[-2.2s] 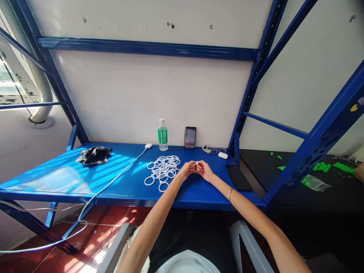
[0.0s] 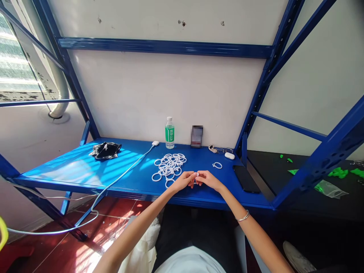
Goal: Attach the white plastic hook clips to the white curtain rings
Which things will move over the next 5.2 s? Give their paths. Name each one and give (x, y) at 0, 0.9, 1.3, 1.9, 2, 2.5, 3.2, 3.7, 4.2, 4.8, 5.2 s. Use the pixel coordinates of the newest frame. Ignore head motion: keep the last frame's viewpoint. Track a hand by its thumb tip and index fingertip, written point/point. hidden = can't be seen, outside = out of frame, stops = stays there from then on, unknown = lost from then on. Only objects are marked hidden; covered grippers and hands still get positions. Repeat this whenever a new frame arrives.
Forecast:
white curtain ring: (196, 178) (201, 180) (201, 168) (216, 165) (216, 166) (217, 165) (217, 165) (217, 165) (217, 165) hidden hidden
white curtain ring: hidden hidden hidden hidden (183, 169) (193, 171) (195, 177) (195, 177) (194, 172) (216, 166) (217, 167)
white curtain ring: (169, 183) (169, 183) hidden hidden hidden hidden hidden hidden hidden (170, 183) (180, 182)
left hand: (198, 172)/(193, 182) (198, 173)/(191, 184) (194, 170)/(196, 168) (183, 171)/(182, 174) (187, 170)/(184, 173) (191, 165)/(192, 170) (196, 170)/(193, 177) (196, 170)/(189, 177) (192, 168)/(189, 176) (175, 181)/(177, 180) (178, 178)/(179, 179)
right hand: (194, 177)/(196, 181) (204, 175)/(210, 181) (203, 166)/(203, 172) (216, 169)/(217, 173) (216, 168)/(216, 169) (198, 175)/(194, 173) (196, 172)/(196, 178) (195, 168)/(203, 179) (197, 168)/(202, 176) (216, 165)/(218, 169) (216, 165)/(217, 166)

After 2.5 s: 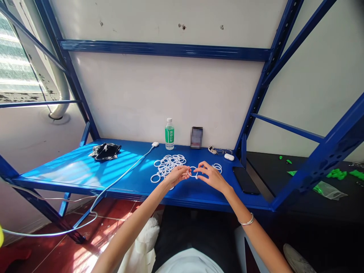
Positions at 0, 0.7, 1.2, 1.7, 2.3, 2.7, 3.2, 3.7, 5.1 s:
white curtain ring: (193, 172) (194, 178) (194, 178) (194, 173) (215, 167) stops
white curtain ring: hidden hidden hidden hidden (169, 185) (180, 183) (189, 177) (191, 172) (196, 177)
left hand: (191, 166)/(192, 171) (196, 171)/(193, 178) (196, 171)/(188, 178) (192, 169)/(188, 177) (174, 183)/(177, 181) (178, 179)/(178, 180) (186, 176)/(183, 179) (192, 170)/(192, 170) (196, 174)/(192, 181)
right hand: (198, 176)/(194, 174) (195, 173)/(196, 179) (195, 169)/(202, 180) (197, 169)/(202, 177) (216, 166)/(218, 170) (215, 167)/(217, 167) (192, 183)/(189, 178) (193, 173)/(192, 178) (197, 171)/(205, 180)

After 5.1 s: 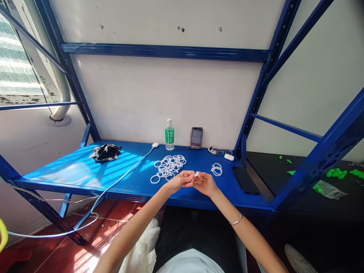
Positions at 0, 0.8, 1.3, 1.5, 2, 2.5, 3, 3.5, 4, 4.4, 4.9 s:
white curtain ring: (196, 177) (198, 169) (216, 168) (216, 168) (216, 168) (217, 168) (217, 168) hidden hidden hidden hidden
white curtain ring: hidden hidden hidden hidden (174, 176) (183, 177) (189, 179) (191, 175) (191, 175) (193, 178) (193, 174)
left hand: (195, 174)/(192, 181) (187, 166)/(190, 167) (177, 176)/(174, 174) (175, 179)/(174, 174) (176, 173)/(178, 172) (186, 175)/(188, 176) (190, 179)/(192, 174) (191, 169)/(190, 176) (195, 173)/(194, 179) (193, 172)/(189, 179) (190, 169)/(186, 176)
right hand: (197, 171)/(205, 180) (199, 167)/(201, 175) (215, 168)/(217, 172) (214, 167)/(216, 170) (207, 168)/(208, 172) (192, 178)/(191, 179) (190, 177)/(192, 181) (193, 173)/(193, 176) (193, 173)/(194, 177) (194, 175)/(195, 179) (195, 174)/(199, 178)

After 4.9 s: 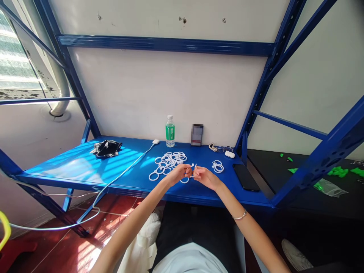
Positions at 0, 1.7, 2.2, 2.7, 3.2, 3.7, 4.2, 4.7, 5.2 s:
white curtain ring: (194, 171) hidden hidden (208, 173) stops
white curtain ring: (184, 179) (194, 174) (195, 174) (207, 161) (215, 166) (217, 165) hidden hidden hidden
white curtain ring: (154, 176) (154, 176) (154, 176) (154, 176) (155, 176) (182, 175) (192, 175) (194, 173) (195, 172)
left hand: (191, 165)/(187, 173) (194, 169)/(194, 179) (190, 168)/(184, 175) (169, 166)/(170, 161) (154, 173)/(156, 172) (183, 170)/(182, 172) (196, 172)/(193, 174) (195, 167)/(188, 175) (192, 167)/(184, 173)
right hand: (196, 170)/(200, 175) (196, 172)/(199, 178) (198, 172)/(202, 178) (207, 162)/(207, 167) (215, 164)/(216, 168) (196, 172)/(197, 175) (194, 172)/(193, 176) (197, 168)/(203, 176) (199, 167)/(204, 175)

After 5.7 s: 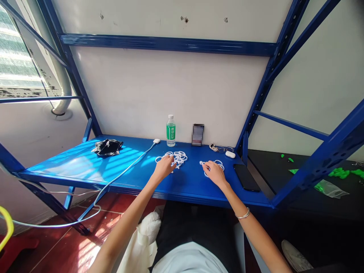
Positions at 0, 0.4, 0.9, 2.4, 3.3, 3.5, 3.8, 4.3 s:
white curtain ring: (204, 165) (212, 167) hidden hidden hidden hidden hidden hidden
white curtain ring: hidden (168, 170) (179, 164) (194, 175) (213, 167) (212, 169) hidden hidden
white curtain ring: hidden hidden hidden hidden (170, 170) (176, 167) (190, 171) (194, 176)
left hand: (177, 163)/(176, 162) (169, 167)/(167, 168) (184, 166)/(181, 168) (189, 173)/(185, 181) (171, 173)/(169, 173) (177, 170)/(174, 171) (192, 170)/(191, 172) (196, 172)/(189, 178)
right hand: (202, 164)/(204, 171) (210, 165)/(213, 170) (200, 167)/(200, 169) (202, 169)/(205, 179) (213, 165)/(216, 170) (214, 164)/(216, 168) (199, 170)/(196, 168) (196, 171)/(199, 179)

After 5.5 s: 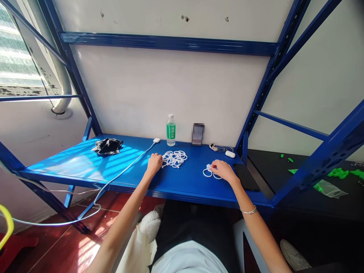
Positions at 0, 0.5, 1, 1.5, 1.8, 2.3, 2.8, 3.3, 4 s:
white curtain ring: (159, 159) (185, 160) (195, 175) (196, 176) (196, 175) (212, 160) (213, 168) hidden hidden
white curtain ring: hidden hidden (163, 164) (163, 164) (163, 164) (163, 163) (163, 163) (193, 174) (195, 176)
left hand: (161, 159)/(162, 161) (186, 162)/(185, 164) (196, 170)/(194, 176) (197, 172)/(185, 180) (195, 169)/(183, 177) (168, 162)/(171, 161) (165, 167)/(163, 169) (195, 174)/(193, 177) (193, 172)/(188, 177)
right hand: (210, 167)/(214, 171) (202, 166)/(200, 162) (195, 172)/(196, 176) (199, 173)/(201, 178) (202, 171)/(204, 178) (209, 159)/(213, 165) (212, 165)/(215, 168) (196, 173)/(193, 172) (200, 171)/(201, 177)

